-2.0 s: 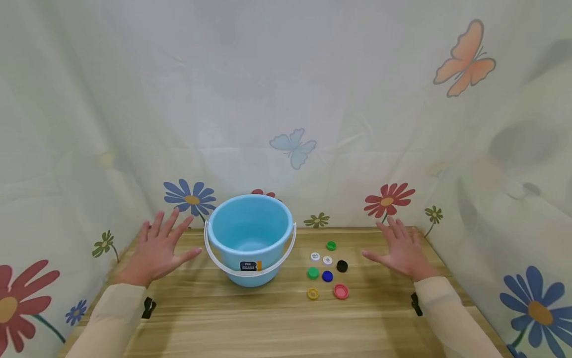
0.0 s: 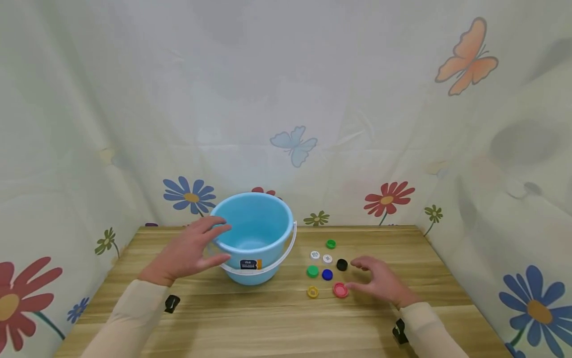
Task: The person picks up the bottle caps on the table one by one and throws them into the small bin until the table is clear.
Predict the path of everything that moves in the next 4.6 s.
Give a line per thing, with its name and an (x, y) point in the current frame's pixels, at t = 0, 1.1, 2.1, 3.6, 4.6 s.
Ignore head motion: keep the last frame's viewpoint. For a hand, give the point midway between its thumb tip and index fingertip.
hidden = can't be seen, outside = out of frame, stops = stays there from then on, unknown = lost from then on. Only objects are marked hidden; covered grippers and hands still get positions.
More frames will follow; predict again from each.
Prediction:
left hand: (227, 242) (234, 252) stops
right hand: (340, 271) (336, 280) (337, 283) (333, 287) (331, 286)

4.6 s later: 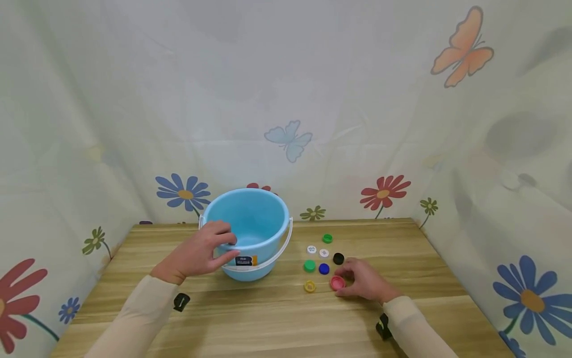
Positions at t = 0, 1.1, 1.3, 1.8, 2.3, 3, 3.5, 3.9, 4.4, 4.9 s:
pinkish-red bottle cap: (337, 283) (337, 281) (337, 279) (336, 272) (333, 263) (326, 249) (319, 236) (313, 225) (306, 215) (297, 208)
right hand: (328, 281) (327, 276) (327, 274) (326, 268) (324, 259) (317, 246) (310, 234) (305, 223) (299, 214) (291, 207)

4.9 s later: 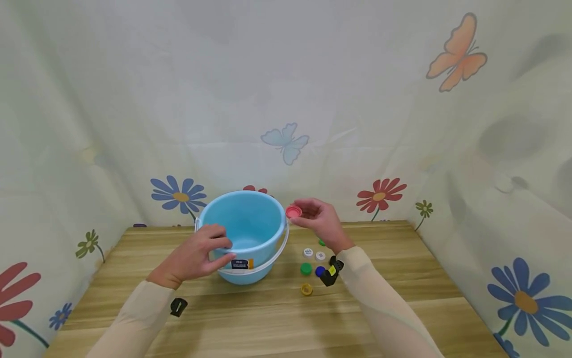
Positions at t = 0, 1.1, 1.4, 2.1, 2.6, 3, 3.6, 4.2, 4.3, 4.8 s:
pinkish-red bottle cap: (293, 212) (277, 207) (274, 208) (270, 206) (267, 205) (266, 206) (265, 205) (235, 246) stops
right hand: (287, 211) (272, 205) (270, 205) (265, 203) (263, 204) (262, 204) (261, 203) (259, 203) (259, 203) (268, 203)

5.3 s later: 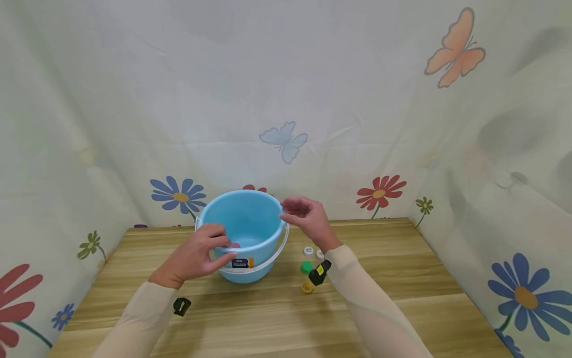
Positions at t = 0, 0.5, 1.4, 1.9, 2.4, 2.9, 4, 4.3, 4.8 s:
right hand: (277, 208) (289, 213) (309, 225) (316, 232) (322, 237) (327, 239) (329, 248) (328, 249) (327, 252)

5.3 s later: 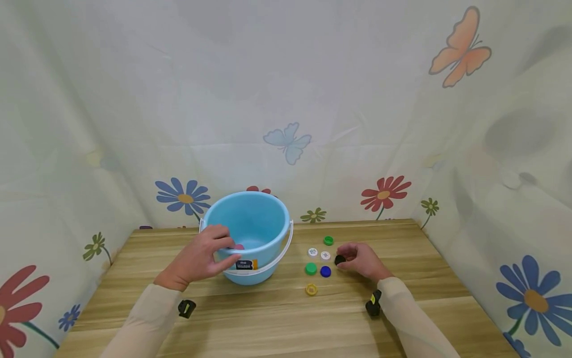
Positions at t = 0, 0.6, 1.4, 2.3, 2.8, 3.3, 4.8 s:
black bottle cap: (340, 261) (340, 261) (340, 260) (338, 255) (338, 253) (337, 247) (331, 236)
right hand: (331, 256) (330, 257) (331, 257) (329, 253) (328, 250) (327, 246) (321, 234)

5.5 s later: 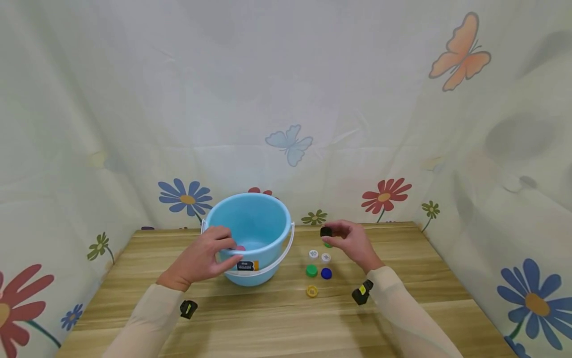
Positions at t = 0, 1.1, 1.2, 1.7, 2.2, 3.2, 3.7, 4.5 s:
black bottle cap: (326, 232) (314, 227) (313, 226) (306, 223) (300, 218) (286, 216) (281, 214) (276, 210)
right hand: (317, 231) (306, 226) (305, 226) (298, 222) (293, 216) (279, 214) (274, 213) (269, 209)

